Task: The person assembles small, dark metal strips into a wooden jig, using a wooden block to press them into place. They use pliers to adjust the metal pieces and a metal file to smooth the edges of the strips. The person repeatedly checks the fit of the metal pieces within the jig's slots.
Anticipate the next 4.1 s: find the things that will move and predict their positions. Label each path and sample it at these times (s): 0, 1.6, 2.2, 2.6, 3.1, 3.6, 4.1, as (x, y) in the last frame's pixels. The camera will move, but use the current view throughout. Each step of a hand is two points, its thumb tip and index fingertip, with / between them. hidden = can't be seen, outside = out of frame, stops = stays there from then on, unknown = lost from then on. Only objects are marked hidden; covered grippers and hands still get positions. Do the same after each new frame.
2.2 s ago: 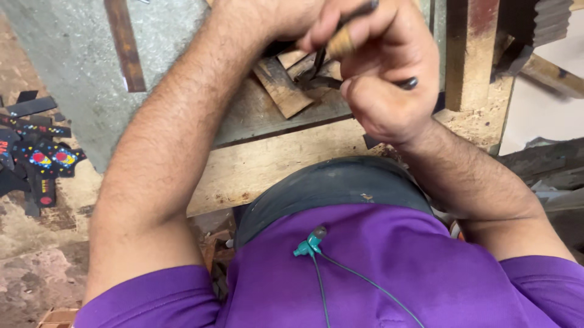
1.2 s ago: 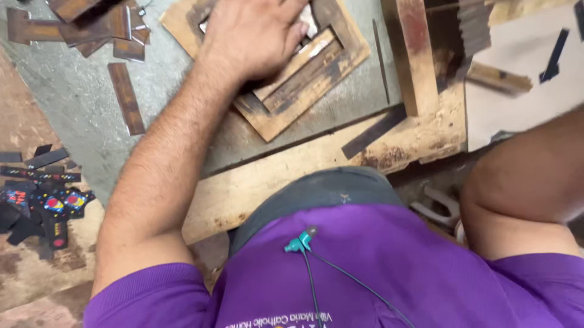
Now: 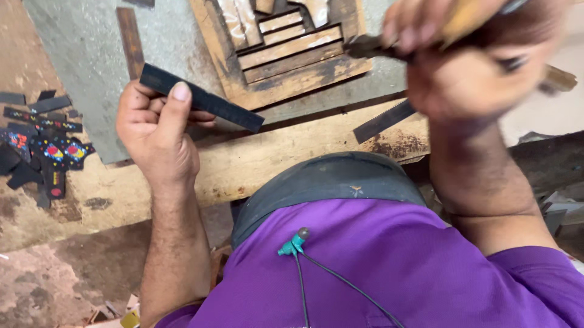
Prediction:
dark blue metal strip: (203, 97) (240, 118) (289, 124) (294, 105) (299, 102) (307, 103) (311, 105)
left hand: (179, 87)/(173, 86) (197, 110)/(197, 111) (250, 120)/(249, 119) (250, 115)/(241, 113) (251, 117)/(241, 111) (257, 117)/(243, 114) (262, 119)/(246, 116)

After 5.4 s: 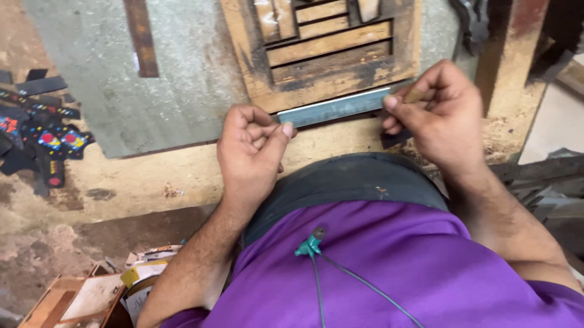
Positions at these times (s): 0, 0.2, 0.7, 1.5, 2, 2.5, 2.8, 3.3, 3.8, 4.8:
dark metal pliers: (472, 20) (472, 20) outside (532, 40) (570, 14) (433, 24) (421, 27) outside (471, 35) (410, 37)
dark blue metal strip: (334, 108) (332, 105) (353, 108) (346, 121) stops
dark blue metal strip: (330, 53) (330, 53) (330, 53) (330, 53) (330, 53) (330, 53) (353, 49) (360, 61) (368, 75) (363, 90)
thin dark metal strip: (328, 34) (328, 34) (328, 34) (328, 34) (328, 34) (328, 34) (328, 34) (328, 34) (328, 34) (340, 45)
left hand: (285, 127)/(268, 120) (287, 124)/(268, 118) (288, 120)/(267, 107) (347, 114)/(356, 69) (348, 108)/(357, 66) (351, 108)/(358, 64) (352, 109)/(360, 65) (352, 109)/(357, 65) (370, 128)/(370, 94) (355, 114)/(361, 70)
right hand: (394, 94)/(413, 93) (386, 95)/(409, 95) (479, 15)/outside outside (545, 1)/(538, 6) (481, 4)/(505, 6) (469, 26)/outside (510, 35)/(543, 23) (525, 21)/(537, 17) (443, 41)/outside

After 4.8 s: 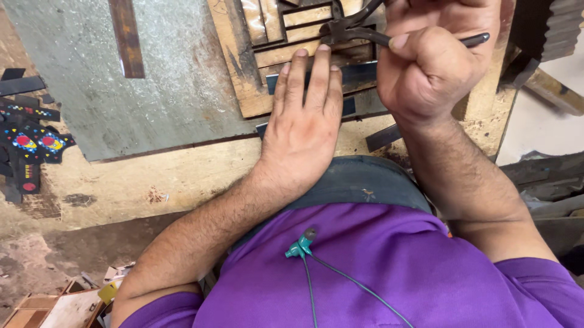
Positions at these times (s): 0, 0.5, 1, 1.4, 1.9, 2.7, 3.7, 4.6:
dark metal pliers: (376, 30) (391, 24) (435, 31) (427, 11) (431, 61) hidden hidden hidden
thin dark metal strip: (308, 39) (302, 38) (317, 42) (315, 27) (304, 30) (311, 37) (309, 32) (303, 36)
left hand: (326, 111)/(331, 65) (325, 108)/(326, 64) (320, 89)/(287, 52) (277, 30)/(274, 34) (245, 38)/(249, 42) (242, 48)/(250, 57) (240, 51)/(264, 31) (249, 33)/(228, 28)
right hand: (409, 35)/outside (446, 11)/(465, 19) (528, 9)/(519, 35) outside/(490, 23) (449, 16)/outside (382, 34)/(383, 18) (389, 18)/(363, 25) (363, 22)/(370, 12)

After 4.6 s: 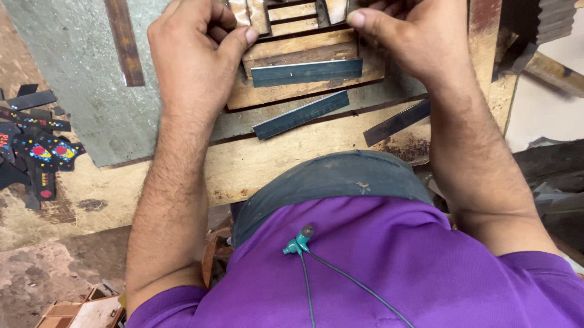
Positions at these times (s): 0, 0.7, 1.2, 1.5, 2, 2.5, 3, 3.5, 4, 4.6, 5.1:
dark blue metal strip: (307, 73) (307, 73) (307, 73) (307, 73) (307, 73) (307, 73) (307, 73) (307, 73) (313, 66) (316, 88) (290, 54)
thin dark metal strip: (301, 33) (299, 46) (298, 47) (304, 44) (305, 38) (306, 43) stops
left hand: (249, 31)/(228, 26) (240, 55)/(231, 53) (250, 45)/(242, 49) (246, 46)/(241, 45) (242, 49)/(239, 40) (241, 52)/(240, 42) (236, 52)/(235, 41) (239, 47)/(231, 35) (295, 80)/(284, 61) (316, 87)/(316, 83) (333, 39)/(331, 24)
right hand: (358, 15)/(365, 6) (365, 44)/(371, 32) (378, 31)/(383, 37) (371, 27)/(377, 34) (369, 34)/(374, 34) (368, 36)/(369, 38) (365, 36)/(365, 38) (368, 39)/(370, 28) (355, 67)/(380, 53) (367, 94)/(378, 53) (368, 77)/(377, 56)

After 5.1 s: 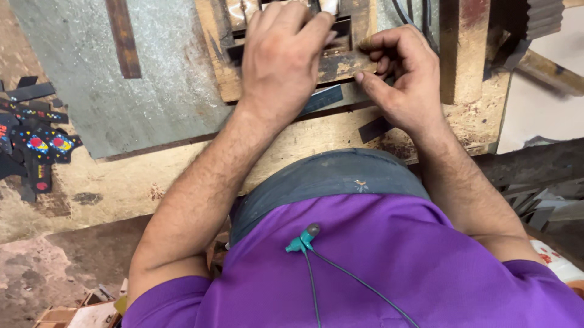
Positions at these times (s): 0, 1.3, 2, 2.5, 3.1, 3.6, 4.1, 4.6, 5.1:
dark blue metal strip: (287, 41) (295, 31) (294, 32) (344, 53) (210, 44) (354, 86) (336, 46) (332, 42) (335, 38)
metal file with wooden handle: hidden hidden hidden hidden outside outside (436, 49) (415, 58) (404, 65)
left hand: (329, 31)/(327, 17) (326, 24)/(330, 18) (330, 16)/(330, 14) (330, 44)/(335, 39) (216, 68)/(172, 26) (364, 87)/(349, 84) (344, 31)/(351, 32) (339, 28)/(345, 30) (339, 29)/(346, 28)
right hand: (362, 71)/(371, 51) (357, 72)/(369, 50) (355, 71)/(366, 50) (408, 71)/(417, 62) (555, 79)/(569, 69) (573, 42)/outside (421, 69)/(433, 35) (412, 83)/(418, 41) (411, 88)/(409, 54)

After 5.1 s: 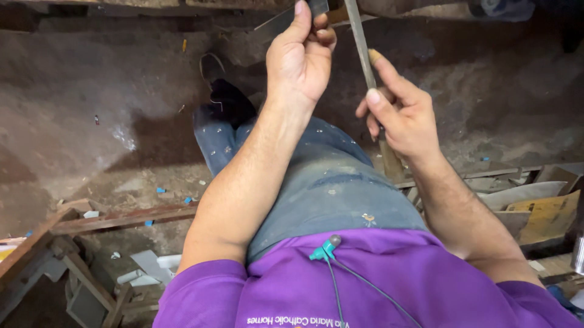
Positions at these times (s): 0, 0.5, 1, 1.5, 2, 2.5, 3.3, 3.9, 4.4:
dark blue metal strip: (292, 16) (292, 15) (291, 25) (291, 22) (290, 24) (286, 18) (285, 25) (280, 21) (288, 40)
metal file with wooden handle: (369, 73) (341, 27) (340, 27) (341, 26) (344, 42) (342, 49) (326, 4) (322, 12) outside
left hand: (297, 1)/(306, 2) (304, 8)/(318, 12) (299, 13)/(317, 15) (302, 11)/(316, 16) (300, 11)/(313, 16) (297, 11)/(315, 17) (298, 12)/(311, 16) (288, 9)/(304, 12) (292, 32)/(286, 50)
right hand: (370, 96)/(373, 55) (345, 60)/(349, 25) (347, 73)/(349, 41) (350, 77)/(352, 44) (354, 94)/(355, 59) (351, 103)/(353, 67) (333, 37)/outside (330, 33)/outside (444, 29)/outside

